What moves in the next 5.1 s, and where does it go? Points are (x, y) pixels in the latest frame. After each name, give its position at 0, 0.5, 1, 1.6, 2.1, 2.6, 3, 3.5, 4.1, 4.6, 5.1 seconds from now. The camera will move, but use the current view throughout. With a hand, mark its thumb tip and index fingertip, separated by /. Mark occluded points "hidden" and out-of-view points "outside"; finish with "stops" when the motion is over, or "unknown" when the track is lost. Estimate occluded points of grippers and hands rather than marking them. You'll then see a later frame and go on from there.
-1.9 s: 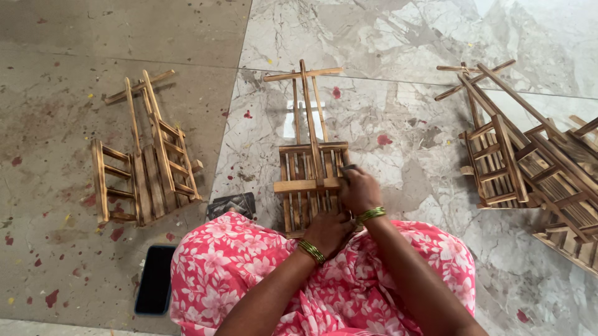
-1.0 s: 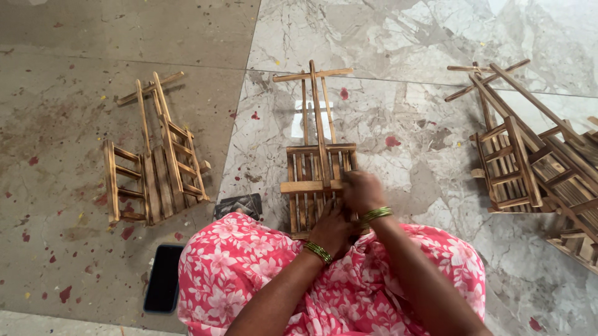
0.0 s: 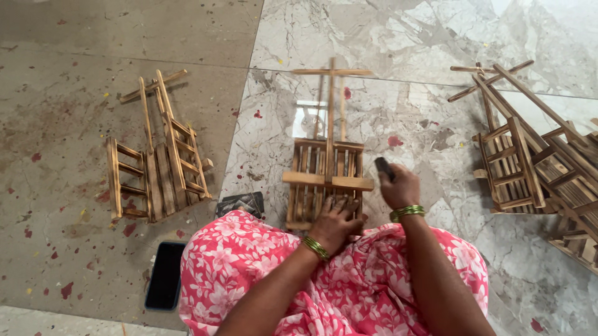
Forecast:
miniature wooden bullock cart: (329, 156) (319, 157) (333, 164) (333, 164) (336, 166) stops
folded dark sandpaper piece: (383, 167) (363, 156) (352, 186) (351, 175) (350, 175) (355, 184) (351, 189) (357, 175) (357, 179) (354, 188) (355, 194)
left hand: (359, 228)/(366, 221) (319, 226)/(302, 205) (319, 207)/(320, 201) (315, 198)/(297, 167) (314, 198)/(300, 166) stops
right hand: (380, 173)/(384, 168) (367, 169)/(362, 166) (359, 190)/(352, 191) (356, 191)/(348, 184) (356, 189)/(348, 184) (359, 192)/(355, 191) (357, 194)/(349, 196) (363, 186)/(354, 186) (360, 191)/(352, 188) (359, 196)/(352, 196) (357, 205)/(351, 205)

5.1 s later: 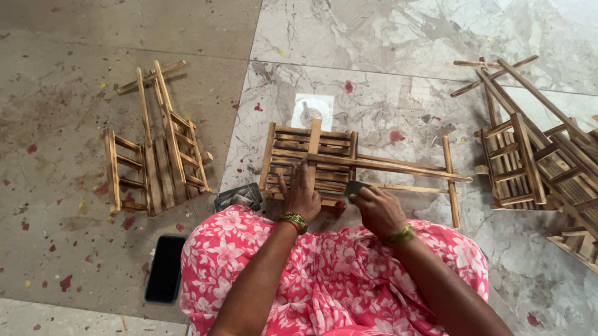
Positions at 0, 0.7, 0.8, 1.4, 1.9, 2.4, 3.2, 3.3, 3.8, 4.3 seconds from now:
folded dark sandpaper piece: (355, 189) (354, 171) (352, 180) (354, 184) (354, 173) (353, 169) (408, 160) (422, 161) (358, 155) (360, 152)
right hand: (357, 199)/(351, 199) (360, 186)/(353, 184) (357, 191)/(350, 192) (360, 194)/(352, 193) (358, 185)/(351, 185) (359, 180)/(352, 179) (411, 174)/(400, 164) (421, 171)/(412, 163) (364, 166)/(348, 162) (356, 162)/(354, 162)

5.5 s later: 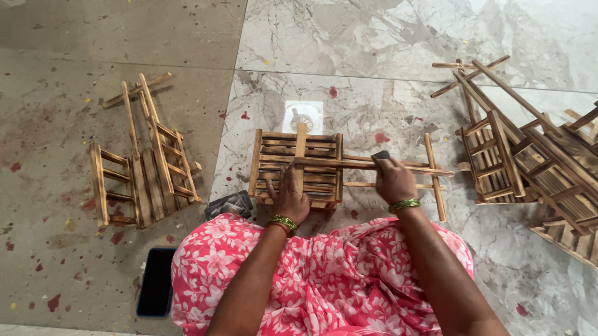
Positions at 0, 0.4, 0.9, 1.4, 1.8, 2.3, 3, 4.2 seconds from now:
folded dark sandpaper piece: (381, 158) (400, 158) (297, 156) (402, 158) (330, 152) (395, 158) (435, 160) (399, 158)
right hand: (381, 167)/(380, 162) (398, 162)/(397, 164) (302, 170)/(301, 168) (398, 160)/(399, 160) (327, 166)/(323, 164) (393, 160)/(396, 160) (429, 163)/(434, 164) (398, 162)/(403, 163)

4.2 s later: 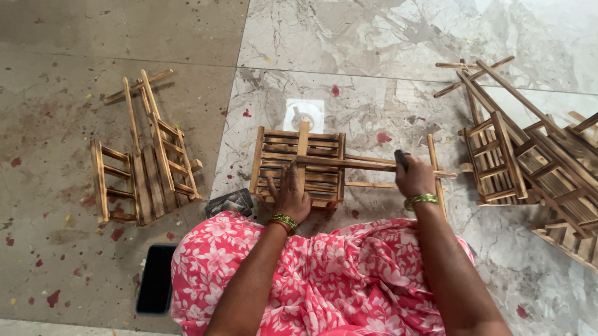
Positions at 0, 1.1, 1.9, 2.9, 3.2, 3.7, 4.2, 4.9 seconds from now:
miniature wooden bullock cart: (328, 162) (329, 162) (330, 162) (282, 145) (283, 147) (282, 147) (283, 147) (294, 150)
folded dark sandpaper piece: (401, 158) (398, 159) (397, 157) (418, 155) (391, 152) (409, 153) (393, 170) (352, 162)
left hand: (305, 193)/(292, 163) (305, 193)/(291, 162) (308, 193)/(294, 162) (305, 182)/(288, 150) (305, 187)/(305, 170) (300, 187)/(304, 181) (300, 182)/(288, 155) (313, 190)/(300, 163)
right hand: (400, 162)/(404, 163) (395, 162)/(397, 166) (399, 164)/(393, 162) (413, 160)/(420, 157) (394, 162)/(395, 158) (405, 162)/(399, 156) (398, 182)/(395, 178) (351, 174)/(346, 170)

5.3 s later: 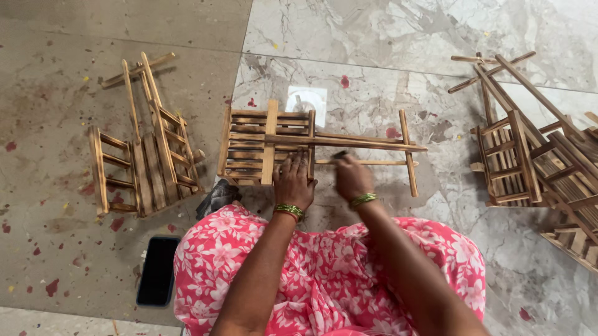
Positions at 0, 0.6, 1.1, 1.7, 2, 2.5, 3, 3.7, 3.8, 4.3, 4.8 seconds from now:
miniature wooden bullock cart: (298, 141) (295, 140) (281, 124) (275, 125) (275, 122) (256, 101) (265, 104) stops
folded dark sandpaper piece: (340, 156) (421, 160) (377, 180) (405, 154) (397, 154) (364, 165) (362, 163) (358, 170) (370, 159) (360, 168) (359, 171)
left hand: (316, 182)/(303, 153) (313, 179)/(301, 156) (270, 156)/(271, 143) (329, 198)/(318, 193) (353, 220)/(351, 214) (330, 191)/(332, 188) (335, 201)/(336, 197) stops
right hand: (342, 168)/(331, 164) (420, 156)/(419, 152) (378, 172)/(372, 166) (403, 156)/(409, 154) (397, 158)/(401, 157) (364, 170)/(363, 163) (366, 171)/(363, 171) (365, 176)/(359, 174) (370, 170)/(369, 169) (363, 174)/(355, 172) (367, 177)/(359, 174)

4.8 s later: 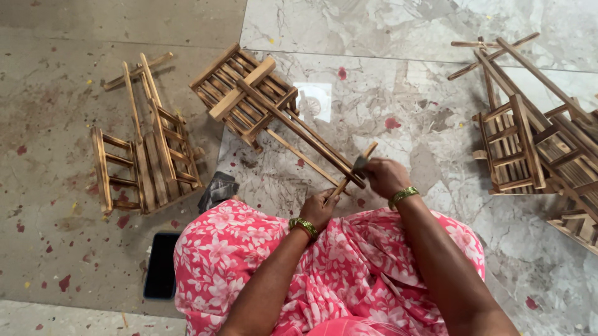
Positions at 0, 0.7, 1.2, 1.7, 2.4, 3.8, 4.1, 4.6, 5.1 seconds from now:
folded dark sandpaper piece: (361, 163) (358, 169) (373, 154) (361, 169) (376, 151) (354, 164) (356, 170) stops
right hand: (369, 169)/(361, 166) (365, 171)/(357, 168) (375, 164)/(371, 161) (365, 171)/(358, 169) (375, 156)/(372, 156) (358, 173)/(356, 168) (362, 177)/(356, 173) stops

